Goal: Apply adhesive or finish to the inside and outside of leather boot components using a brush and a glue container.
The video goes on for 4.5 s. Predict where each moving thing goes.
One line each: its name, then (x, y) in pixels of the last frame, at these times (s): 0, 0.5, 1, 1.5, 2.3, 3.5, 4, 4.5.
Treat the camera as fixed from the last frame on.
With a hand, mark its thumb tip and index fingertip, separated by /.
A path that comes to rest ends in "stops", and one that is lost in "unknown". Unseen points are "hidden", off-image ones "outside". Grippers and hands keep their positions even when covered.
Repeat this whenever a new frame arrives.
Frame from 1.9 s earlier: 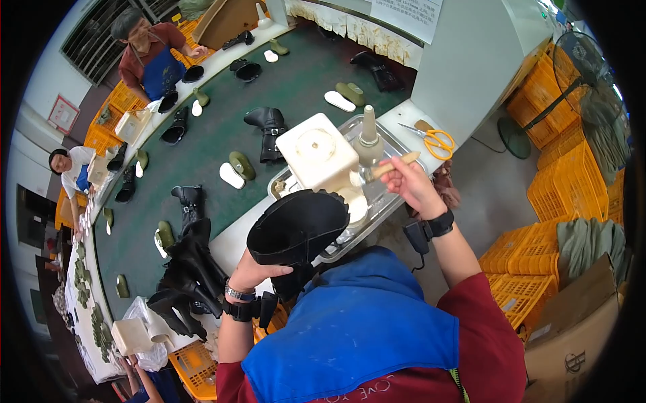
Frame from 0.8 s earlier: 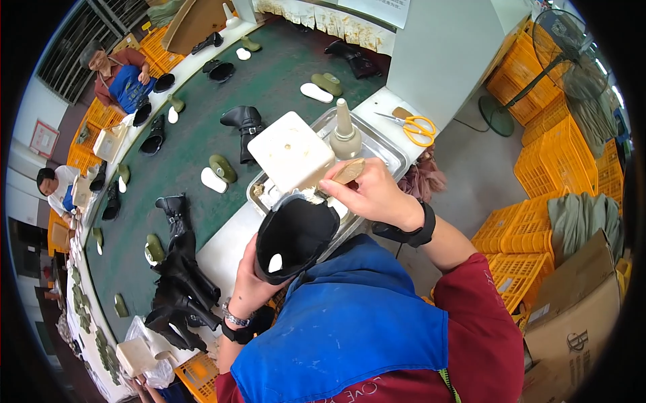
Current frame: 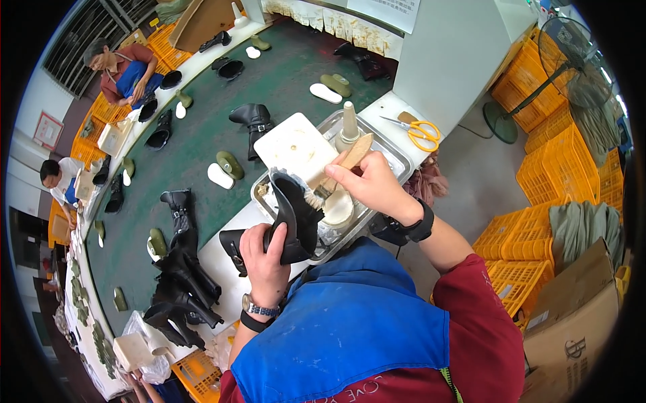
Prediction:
wooden-handled glue brush: (343, 167) (343, 172) (341, 187) (352, 175) (334, 202) (348, 185) (353, 190) (331, 147)
black leather boot upper with buckles: (283, 227) (286, 228) (271, 220) (268, 218) (264, 211) (231, 219) (227, 241) (296, 249)
left hand: (280, 249)/(283, 226) (284, 251)/(289, 231) (273, 244)/(272, 220) (270, 241)/(270, 216) (263, 234)/(263, 211) (226, 239)/(215, 218) (203, 251)/(236, 225) (275, 233)/(291, 215)
right hand: (328, 172)/(332, 176) (329, 175)/(334, 177) (327, 192)/(327, 193) (339, 175)/(336, 177) (319, 212)/(317, 217) (340, 191)/(346, 195) (350, 198)/(354, 196) (321, 151)/(316, 157)

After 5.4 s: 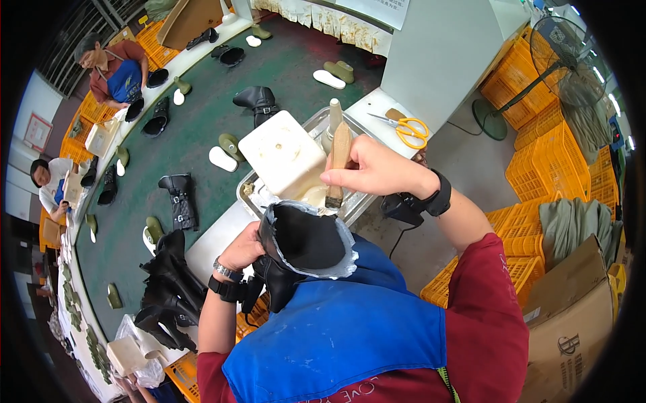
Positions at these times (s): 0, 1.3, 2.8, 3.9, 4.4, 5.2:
wooden-handled glue brush: (338, 167) (336, 191) (304, 191) stops
black leather boot upper with buckles: (298, 252) (217, 229) (178, 269) (140, 265) (139, 255) (139, 255)
left hand: (281, 248)/(288, 226) (198, 240)/(212, 225) (184, 321)/(192, 301) (149, 292)/(142, 275) (99, 314)/(87, 297) (177, 335)/(148, 333)
right hand: (327, 181)/(337, 183) (330, 197)/(335, 197) (211, 293)/(206, 281) (242, 280)/(242, 276) (240, 278)/(253, 288) (230, 288)/(228, 288)

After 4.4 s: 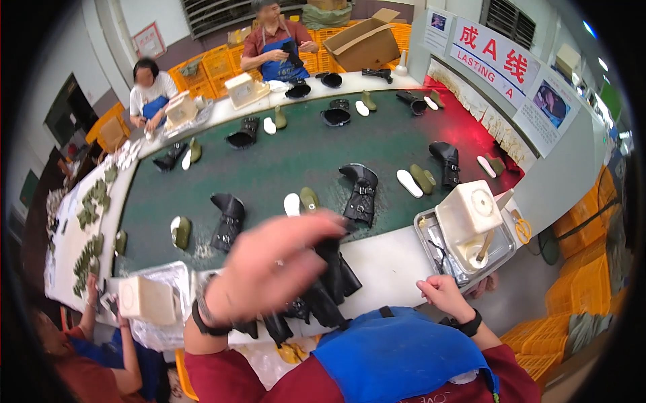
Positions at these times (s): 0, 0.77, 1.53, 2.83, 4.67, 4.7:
black leather boot upper with buckles: (244, 306) (244, 306) (391, 287) (500, 267) (430, 265) (428, 262)
left hand: (307, 257)/(334, 223) (254, 326)/(216, 308) (363, 322)/(359, 292) (468, 224)/(476, 230) (441, 223)/(449, 227) (439, 223)/(447, 229)
right hand: (420, 286)/(424, 298) (406, 292)/(399, 293) (426, 266)/(427, 231) (485, 259)/(478, 246) (482, 241)/(474, 238) (482, 243)/(474, 239)

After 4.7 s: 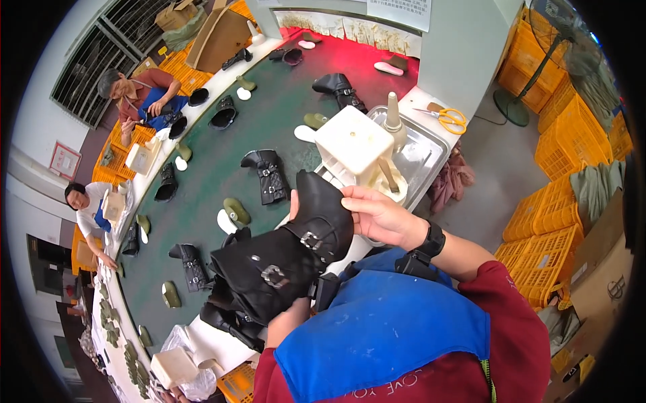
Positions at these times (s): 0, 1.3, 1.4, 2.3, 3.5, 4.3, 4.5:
wooden-handled glue brush: (387, 173) (387, 173) (387, 173) (387, 173) (412, 168) (420, 147) (426, 148)
black leather boot upper with buckles: (288, 250) (311, 210) (319, 192) (331, 200) (322, 240) (381, 228) (378, 229)
left hand: (293, 198)/(316, 193) (314, 236)/(242, 202) (296, 251)/(226, 217) (359, 232)/(321, 192) (312, 274)/(325, 227) (353, 260)/(374, 224) (353, 267)/(367, 227)
right hand: (346, 198)/(336, 197) (362, 181)/(349, 169) (365, 184)/(355, 168) (417, 156)/(409, 151) (405, 173)/(409, 174) (404, 168)/(400, 160) (414, 169)/(409, 164)

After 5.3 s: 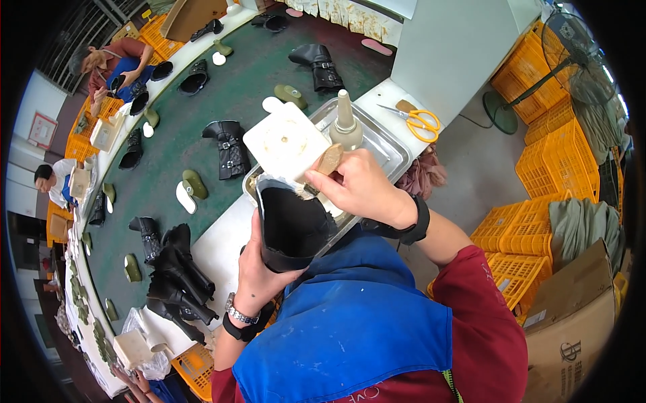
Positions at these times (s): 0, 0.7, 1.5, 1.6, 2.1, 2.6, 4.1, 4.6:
wooden-handled glue brush: (323, 168) (336, 172) (331, 175) (325, 184) (330, 193) (335, 174) (346, 148) (316, 186)
black leather boot upper with buckles: (291, 227) (268, 217) (256, 212) (254, 210) (249, 207) (257, 208) (272, 240) (298, 240)
left hand: (306, 262)/(258, 208) (295, 245)/(235, 212) (285, 235)/(230, 211) (282, 234)/(229, 213) (267, 229)/(227, 211) (279, 232)/(229, 205) (258, 226)/(262, 210) (262, 214)/(286, 206)
right hand: (313, 177)/(318, 174) (324, 176)/(325, 177) (320, 181)/(318, 178) (312, 191)/(310, 188) (316, 200)/(315, 203) (321, 178)/(321, 174) (346, 139)/(338, 148) (304, 198)/(303, 192)

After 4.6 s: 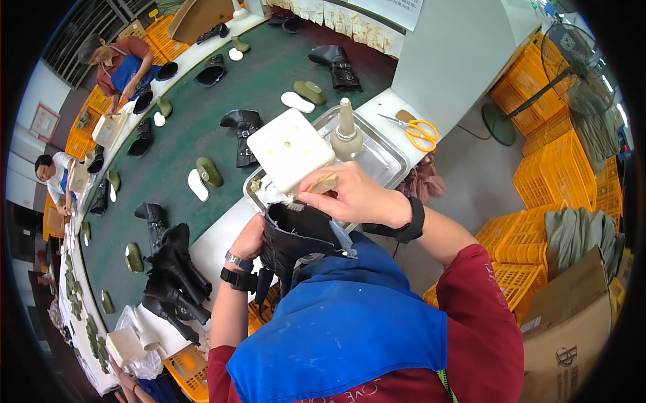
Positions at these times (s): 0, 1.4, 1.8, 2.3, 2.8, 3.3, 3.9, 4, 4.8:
wooden-handled glue brush: (318, 187) (335, 182) (342, 163) (333, 197) (325, 192) stops
black leather boot upper with buckles: (298, 242) (300, 243) (287, 240) (203, 228) (221, 204) (187, 218) (187, 239) (187, 240) (187, 249)
left hand: (263, 214)/(286, 209) (266, 247)/(287, 224) (253, 249)/(268, 223) (196, 247)/(208, 224) (208, 231)/(226, 221) (197, 259)/(191, 237) (177, 261)/(188, 251) (178, 262)/(189, 252) (175, 269)/(187, 255)
right hand: (306, 199)/(305, 193) (330, 192)/(335, 189) (333, 166)/(329, 169) (335, 203)/(339, 200) (316, 213)/(310, 206) (254, 249)/(264, 256) (241, 265)/(250, 268) (243, 262)/(255, 268) (230, 283)/(228, 270)

